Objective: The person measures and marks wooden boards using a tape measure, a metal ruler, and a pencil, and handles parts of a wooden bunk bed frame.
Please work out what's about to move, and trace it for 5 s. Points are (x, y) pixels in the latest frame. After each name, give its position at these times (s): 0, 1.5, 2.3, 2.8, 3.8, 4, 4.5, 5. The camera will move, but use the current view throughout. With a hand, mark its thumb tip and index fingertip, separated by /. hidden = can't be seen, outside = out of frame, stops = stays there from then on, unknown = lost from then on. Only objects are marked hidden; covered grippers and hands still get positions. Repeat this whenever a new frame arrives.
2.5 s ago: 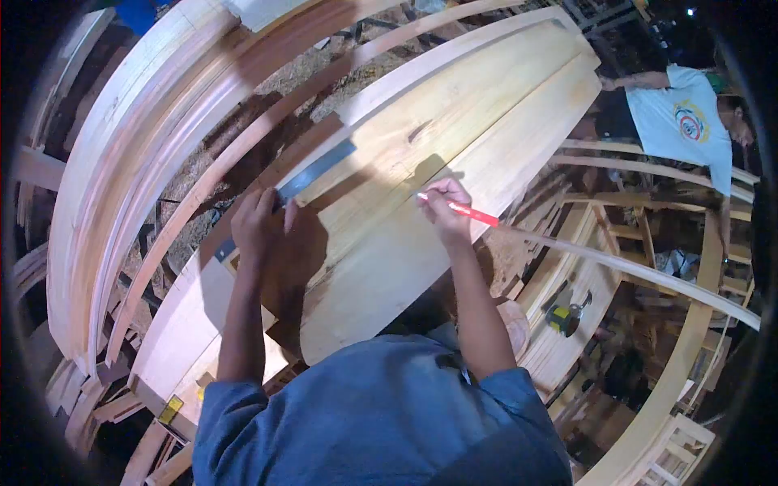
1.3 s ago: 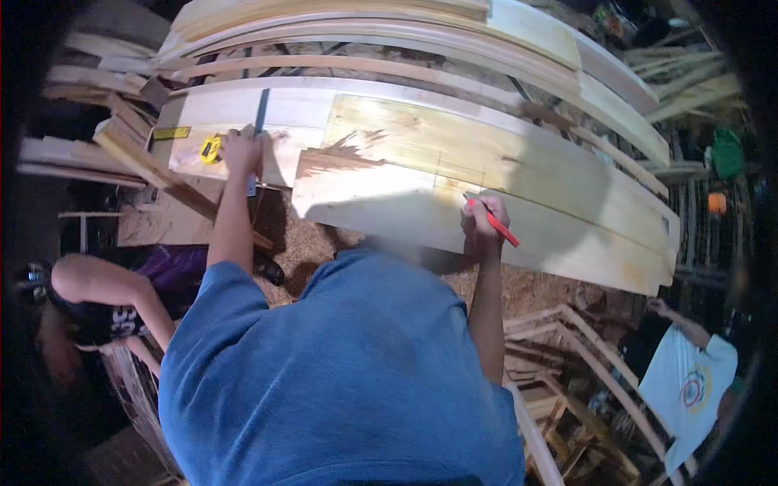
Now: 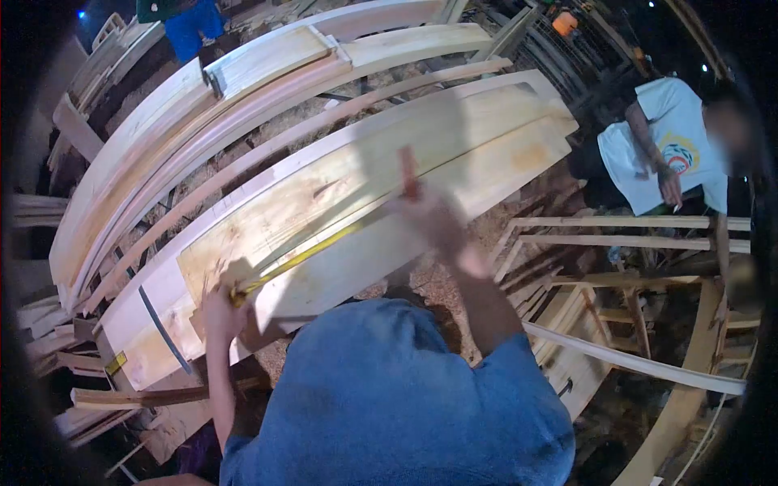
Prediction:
red carpenter pencil: (410, 174) (486, 130) (486, 129) (487, 132) (490, 129) (501, 137) (471, 147) (444, 155)
yellow tape measure: (236, 296) (239, 284) (240, 285) (235, 294) (189, 336) (186, 341) (185, 341) (178, 352)
left hand: (246, 302)/(233, 287) (246, 278)/(235, 283) (245, 279)/(233, 284) (245, 283)/(230, 293) (199, 328)/(189, 330) (197, 323)/(190, 322) (196, 326)/(189, 328) (191, 326)/(187, 329)
right hand: (388, 205)/(399, 204) (480, 141)/(484, 148) (480, 143)/(484, 147) (475, 137)/(476, 142) (480, 142)/(484, 129) (490, 144)/(498, 155) (449, 142)/(443, 150) (417, 165)/(419, 161)

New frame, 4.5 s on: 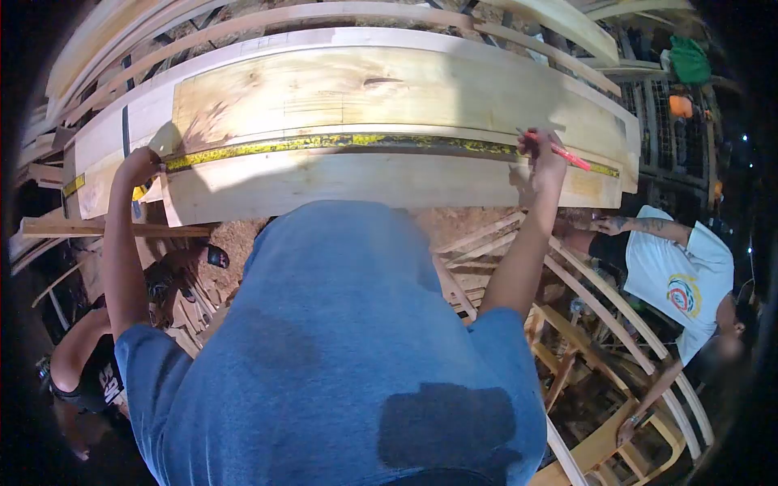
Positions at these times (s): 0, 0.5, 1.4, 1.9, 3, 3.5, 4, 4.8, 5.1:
red carpenter pencil: (558, 151) (532, 138) (514, 135) (516, 134) (474, 190) (484, 171) (473, 174) (370, 215) (432, 247)
yellow tape measure: (142, 187) (138, 189) (139, 190) (141, 187) (166, 169) (138, 148) (142, 156) stops
yellow try square with black handle: (73, 186) (73, 186) (73, 186) (73, 186) (73, 186) (73, 186) (73, 186) (113, 105) (369, 189)
left hand: (161, 170)/(153, 170) (157, 169)/(151, 171) (156, 169)/(150, 173) (156, 167)/(151, 169) (187, 182)/(160, 146) (147, 141)/(130, 149) (89, 182)/(91, 186) (126, 131)/(126, 140) (304, 167)/(299, 192)
right hand: (542, 129)/(529, 130) (499, 127)/(503, 124) (482, 131)/(489, 135) (481, 128)/(487, 132) (466, 158)/(469, 140) (480, 142)/(479, 133) (475, 144)/(472, 137) (357, 177)/(363, 165) (432, 221)/(444, 198)

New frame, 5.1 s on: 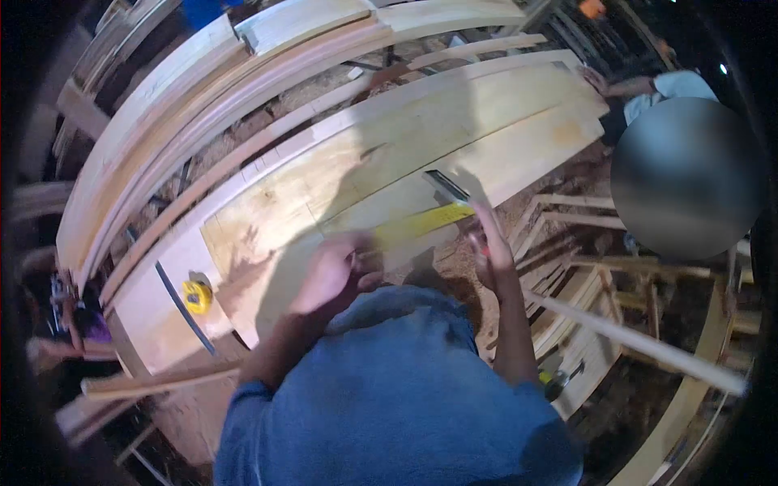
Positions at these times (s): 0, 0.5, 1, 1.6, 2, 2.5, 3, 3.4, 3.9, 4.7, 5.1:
red carpenter pencil: (483, 249) (490, 212) (494, 185) (534, 168) (490, 143) (477, 142) (482, 151) (479, 140) (483, 150) (520, 165) (521, 167)
yellow try square with black handle: (419, 224) (530, 205) (468, 167) (476, 167) (483, 161) (470, 167) (470, 170) (474, 169) (474, 170) (266, 246) (181, 258)
left hand: (367, 230)/(371, 250) (535, 206)/(529, 223) (482, 244)/(485, 201) (485, 236)/(486, 201) (496, 219)/(495, 196) (476, 228)/(480, 203) (482, 231)/(486, 206) (486, 227)/(483, 203) (477, 232)/(482, 203) (305, 237)/(281, 243) (213, 253)/(207, 254)
right hand: (472, 230)/(470, 208) (524, 219)/(519, 210) (482, 205)/(484, 218) (515, 158)/(507, 161) (481, 140)/(474, 130) (466, 141)/(458, 132) (472, 148)/(463, 141) (469, 140)/(462, 137) (473, 146)/(466, 143) (508, 158)/(500, 154) (511, 157)/(503, 153)

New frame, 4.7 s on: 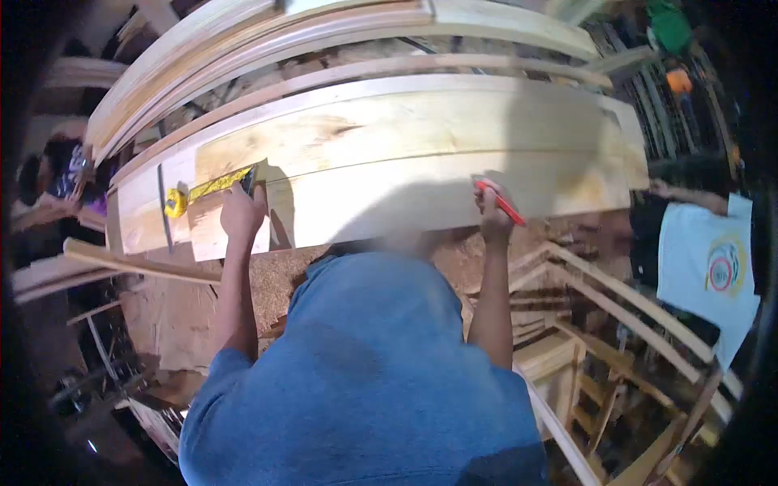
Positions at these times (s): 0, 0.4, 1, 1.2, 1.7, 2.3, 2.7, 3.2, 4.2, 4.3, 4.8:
red carpenter pencil: (500, 202) (504, 204) (486, 199) (483, 200) (471, 186) (470, 181) (474, 184) (470, 186) (469, 192) (469, 192) (479, 198)
yellow try square with black handle: (225, 183) (164, 169) hidden hidden hidden hidden hidden hidden hidden hidden hidden
left hand: (260, 188)/(242, 186) (191, 174)/(189, 173) (229, 125)/(226, 126) (234, 121)/(232, 123) (300, 100)/(294, 95) (306, 97)/(298, 98) (313, 98)/(301, 97) (321, 91)/(309, 93) (312, 86)/(304, 92) (311, 86)/(304, 92) (313, 91)/(296, 101)
right hand: (488, 188)/(483, 181) (496, 189)/(491, 182) (482, 189)/(497, 180) (478, 193)/(492, 182) (469, 190)/(482, 181) (471, 182)/(479, 179) (457, 187)/(484, 180) (444, 199)/(478, 179) (438, 204)/(481, 182) (438, 204)/(481, 181) (445, 211)/(472, 184)

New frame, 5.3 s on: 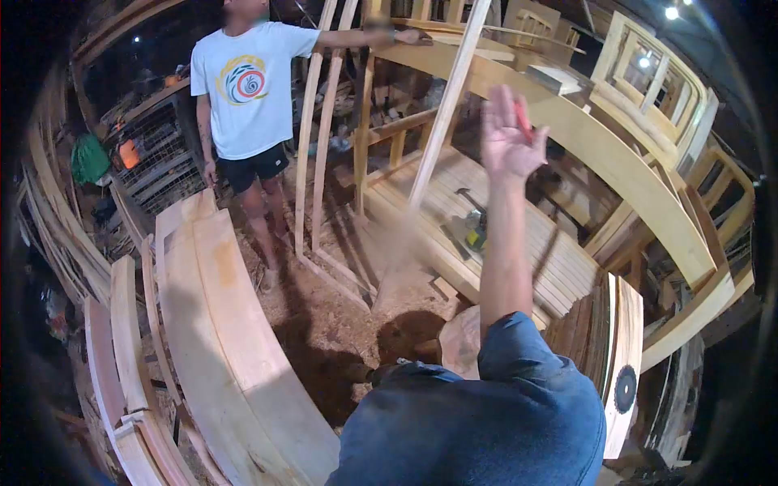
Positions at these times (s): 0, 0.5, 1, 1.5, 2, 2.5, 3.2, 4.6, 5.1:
red carpenter pencil: (279, 331) (337, 265) (437, 158) (458, 18) (493, 68) (269, 39) (232, 335) (215, 329) (227, 367)

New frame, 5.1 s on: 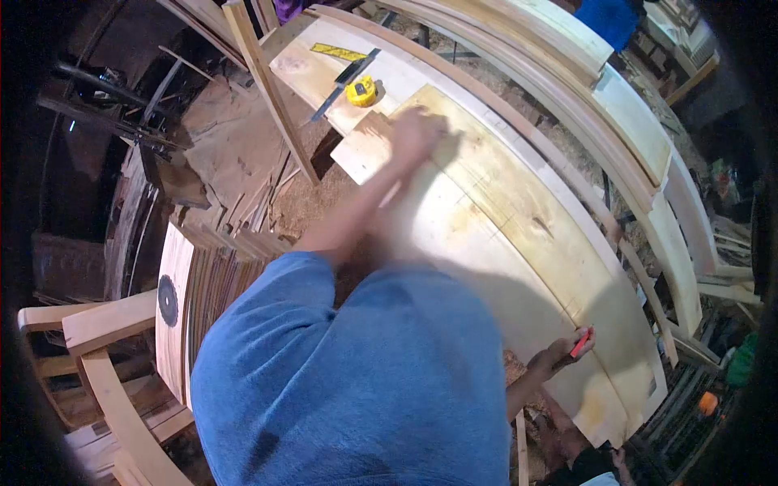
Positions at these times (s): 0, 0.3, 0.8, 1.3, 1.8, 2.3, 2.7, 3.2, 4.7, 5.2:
red carpenter pencil: (581, 343) (580, 341) (580, 339) (583, 339) (575, 224) (545, 196) (547, 199) (451, 200) (390, 182) (392, 179)
steel ruler: (344, 85) (344, 85) (345, 84) (342, 87) (474, 186) (434, 264) (366, 250) (331, 215) (340, 198) (335, 188)
left hand: (439, 125)/(423, 111) (341, 75)/(336, 78) (330, 108)/(322, 103) (326, 115)/(331, 120) (458, 208)/(459, 216) (422, 276)/(432, 294) (366, 261)/(363, 265) (332, 224)/(320, 223) (356, 189)/(346, 185) (351, 181)/(341, 174)
right hand: (589, 328)/(593, 324) (587, 330)/(593, 326) (586, 328)/(591, 328) (589, 329)/(592, 327) (571, 213)/(575, 206) (538, 192)/(545, 187) (537, 195)/(545, 187) (445, 196)/(440, 180) (387, 185)/(376, 167) (387, 181)/(378, 163)

